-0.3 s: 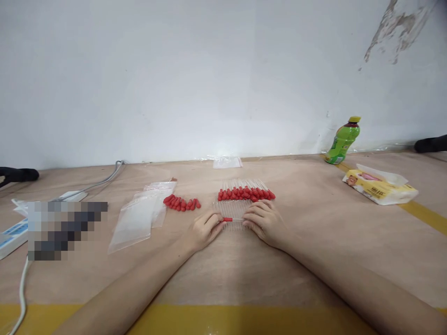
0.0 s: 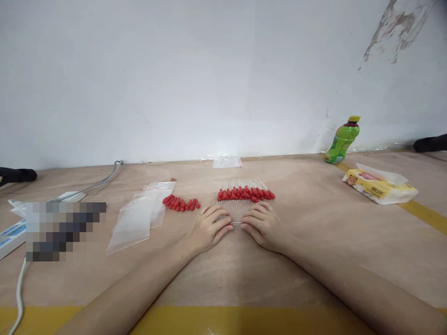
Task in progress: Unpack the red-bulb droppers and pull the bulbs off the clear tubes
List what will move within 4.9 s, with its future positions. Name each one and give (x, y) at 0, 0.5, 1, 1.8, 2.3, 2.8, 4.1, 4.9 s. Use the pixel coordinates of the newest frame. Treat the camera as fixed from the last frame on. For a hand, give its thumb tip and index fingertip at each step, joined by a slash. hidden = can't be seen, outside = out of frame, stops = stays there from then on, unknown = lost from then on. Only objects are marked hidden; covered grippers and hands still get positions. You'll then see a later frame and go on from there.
red rubber bulb: (229, 224) (231, 226) (230, 229) (180, 195) hidden hidden hidden hidden
clear dropper tube: (237, 223) (238, 225) (238, 228) (263, 206) (257, 212) hidden hidden hidden
red rubber bulb: hidden hidden hidden hidden hidden hidden (213, 195) (228, 224)
clear dropper tube: hidden hidden hidden hidden hidden hidden (221, 179) (239, 224)
left hand: (231, 227)/(233, 220) (232, 228)/(235, 224) (232, 229)/(234, 227) (181, 198)/(179, 194) (188, 200)/(186, 201) (185, 199)/(188, 201) (212, 200)/(211, 203) (230, 229)/(233, 217)
right hand: (243, 225)/(241, 224) (243, 227)/(238, 226) (247, 228)/(241, 228) (269, 207)/(262, 204) (259, 211)/(255, 209) (252, 225)/(250, 211) (258, 217)/(258, 197) (243, 226)/(240, 225)

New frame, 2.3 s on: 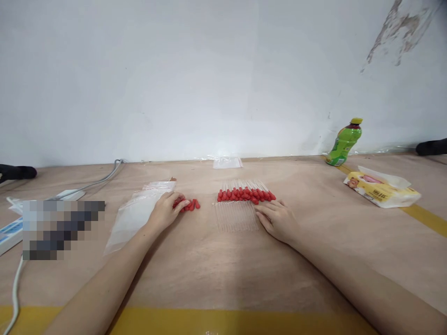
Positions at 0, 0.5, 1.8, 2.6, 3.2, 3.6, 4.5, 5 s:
red rubber bulb: hidden hidden (213, 195) (228, 226) (232, 232) (230, 234) (176, 200) hidden
clear dropper tube: hidden hidden (221, 180) (239, 225) (239, 232) (241, 234) (266, 211) (261, 213)
left hand: (188, 200)/(186, 201) (185, 199)/(188, 201) (212, 201)/(210, 204) (230, 230)/(233, 218) (232, 235)/(236, 233) (232, 237)/(236, 236) (181, 201)/(179, 201) (187, 200)/(186, 197)
right hand: (260, 213)/(256, 210) (252, 227)/(250, 212) (258, 219)/(258, 198) (243, 227)/(240, 226) (245, 234)/(241, 238) (250, 237)/(241, 235) (271, 214)/(266, 213) (267, 215)/(260, 211)

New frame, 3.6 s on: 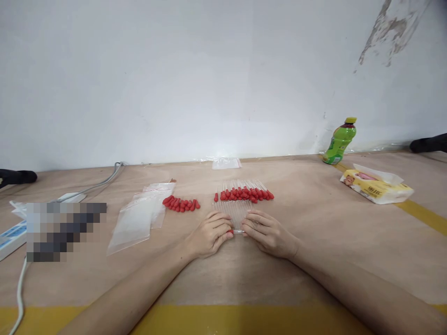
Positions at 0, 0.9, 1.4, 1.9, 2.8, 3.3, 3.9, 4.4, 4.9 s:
red rubber bulb: (230, 233) (176, 201) hidden hidden hidden hidden hidden hidden hidden
clear dropper tube: (240, 232) (265, 210) (260, 211) hidden hidden hidden hidden hidden hidden
red rubber bulb: hidden hidden hidden hidden (224, 213) (228, 225) (233, 230) (231, 234) (230, 237)
clear dropper tube: hidden hidden hidden hidden (241, 208) (243, 226) (238, 230) (239, 234) (242, 237)
left hand: (232, 235)/(235, 235) (181, 202)/(179, 202) (187, 200)/(186, 198) (239, 194)/(237, 193) (218, 215)/(217, 214) (223, 228)/(223, 221) (232, 233)/(237, 227) (232, 235)/(236, 233) (231, 240)/(231, 236)
right hand: (249, 235)/(240, 233) (269, 212)/(265, 211) (265, 213)/(259, 210) (259, 211)/(257, 214) (265, 206)/(261, 195) (248, 229)/(245, 226) (240, 234)/(235, 230) (245, 234)/(240, 236) (254, 238)/(243, 236)

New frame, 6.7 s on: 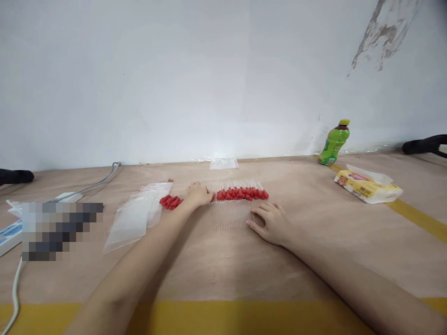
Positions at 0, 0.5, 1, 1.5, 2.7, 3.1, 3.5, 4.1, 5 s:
red rubber bulb: (213, 196) (205, 191) (222, 223) (229, 229) (209, 224) (160, 189) (159, 196) hidden hidden
clear dropper tube: hidden (213, 179) (237, 224) (234, 229) (255, 222) (259, 204) (254, 212) hidden hidden
left hand: (214, 193)/(207, 196) (207, 190)/(204, 193) (222, 226)/(225, 222) (230, 232)/(233, 227) (213, 224)/(215, 226) (163, 192)/(163, 188) (168, 196)/(166, 197) (210, 197)/(207, 197) (216, 221)/(213, 220)
right hand: (249, 221)/(252, 214) (253, 215)/(253, 199) (241, 230)/(236, 217) (237, 231)/(234, 230) (257, 221)/(251, 220) (265, 207)/(260, 204) (258, 214)/(255, 213) (252, 222)/(251, 209) (248, 226)/(243, 206)

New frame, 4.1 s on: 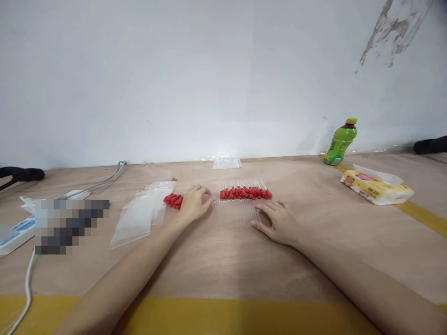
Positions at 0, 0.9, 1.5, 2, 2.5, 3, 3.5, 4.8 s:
red rubber bulb: hidden (222, 217) (231, 228) (234, 230) (232, 233) (182, 190) (176, 199) hidden
clear dropper tube: hidden (240, 217) (238, 227) (238, 230) (241, 233) (267, 199) (264, 209) hidden
left hand: (213, 196)/(210, 196) (219, 220)/(216, 218) (234, 230)/(239, 224) (234, 233)/(238, 230) (232, 235)/(237, 233) (183, 194)/(186, 190) (185, 197)/(183, 198) (226, 193)/(222, 197)
right hand: (255, 222)/(254, 209) (251, 225)/(247, 205) (243, 230)/(238, 227) (243, 232)/(239, 234) (250, 235)/(243, 233) (273, 203)/(268, 199) (267, 209)/(263, 208) (268, 204)/(268, 190)

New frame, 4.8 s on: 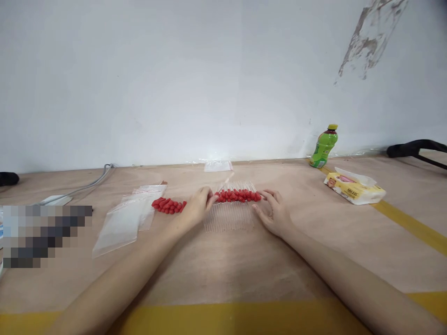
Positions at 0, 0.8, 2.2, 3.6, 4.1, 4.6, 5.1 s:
red rubber bulb: (215, 195) (225, 227) (183, 196) hidden hidden hidden hidden
clear dropper tube: (226, 182) (231, 227) (260, 200) hidden hidden hidden hidden
red-bulb dropper: hidden hidden hidden hidden (216, 195) (224, 222) (226, 227)
left hand: (216, 196)/(213, 200) (224, 232)/(229, 224) (183, 202)/(188, 195) (234, 200)/(228, 195) (223, 195)/(220, 198) (210, 220)/(211, 221) (220, 232)/(225, 224)
right hand: (256, 206)/(256, 193) (234, 229)/(231, 228) (263, 203)/(259, 201) (252, 212)/(251, 205) (259, 204)/(256, 199) (235, 228)/(231, 219) (235, 226)/(232, 226)

